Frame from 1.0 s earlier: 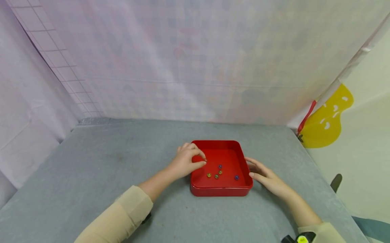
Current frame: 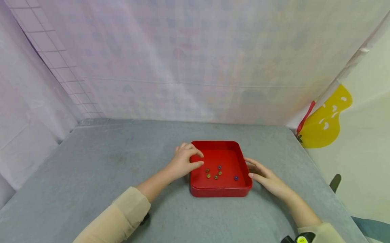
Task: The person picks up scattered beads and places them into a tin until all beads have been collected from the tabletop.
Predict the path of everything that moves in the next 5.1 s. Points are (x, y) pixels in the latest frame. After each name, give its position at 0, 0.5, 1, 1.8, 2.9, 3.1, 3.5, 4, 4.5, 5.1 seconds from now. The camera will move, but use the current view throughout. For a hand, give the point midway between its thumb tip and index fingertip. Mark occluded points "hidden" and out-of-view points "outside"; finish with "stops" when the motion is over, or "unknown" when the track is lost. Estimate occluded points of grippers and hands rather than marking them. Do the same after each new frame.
left hand: (209, 159) (205, 160) (200, 161) (190, 161) (179, 169) (179, 170) (179, 171) (180, 173) stops

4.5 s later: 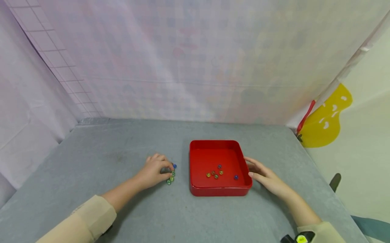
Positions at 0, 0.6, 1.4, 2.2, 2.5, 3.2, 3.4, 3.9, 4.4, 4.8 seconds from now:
green glass bead: (174, 174) (174, 173) (174, 172) (174, 168) (176, 165) (183, 162) (187, 161) (194, 159) (200, 158) (202, 156)
left hand: (179, 173) (180, 174) (180, 172) (181, 168) (183, 166) (190, 163) (193, 162) (200, 160) (206, 158) (208, 156)

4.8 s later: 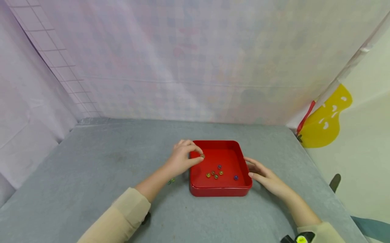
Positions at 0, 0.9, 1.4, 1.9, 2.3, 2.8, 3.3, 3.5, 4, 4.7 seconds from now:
green glass bead: (202, 156) (207, 159) (206, 160) (210, 170) stops
left hand: (209, 156) (213, 160) (212, 161) (211, 161) (210, 160) (206, 160) (199, 160) (196, 160) (187, 160) (176, 163)

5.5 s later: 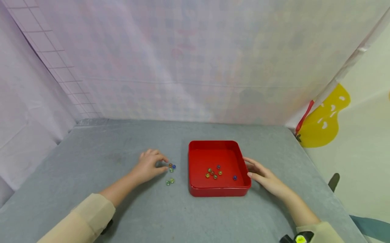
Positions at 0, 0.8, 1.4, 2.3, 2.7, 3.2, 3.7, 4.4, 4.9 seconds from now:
amber glass bead: (171, 165) (170, 165) (170, 167) (169, 166) (170, 163) (172, 162) (180, 160) (192, 158) (197, 157)
left hand: (175, 165) (177, 165) (177, 167) (176, 167) (177, 165) (180, 164) (186, 162) (198, 159) (203, 157)

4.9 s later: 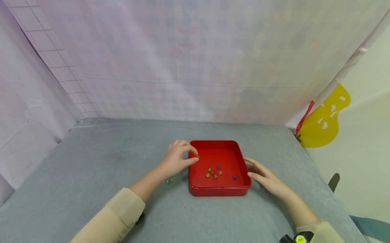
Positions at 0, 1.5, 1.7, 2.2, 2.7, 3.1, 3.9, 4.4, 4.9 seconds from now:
amber glass bead: (197, 157) (204, 159) (204, 160) (216, 166) stops
left hand: (203, 157) (210, 160) (210, 160) (209, 160) (209, 159) (207, 160) (197, 161) (190, 161) (183, 160)

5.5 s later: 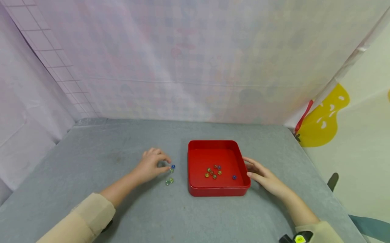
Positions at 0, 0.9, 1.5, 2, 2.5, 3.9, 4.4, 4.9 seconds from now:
pale green glass bead: (171, 170) (171, 170) (172, 170) (172, 169) (172, 166) (188, 159) (194, 156) (200, 158)
left hand: (177, 164) (178, 168) (179, 170) (179, 169) (179, 167) (195, 159) (200, 157) (206, 158)

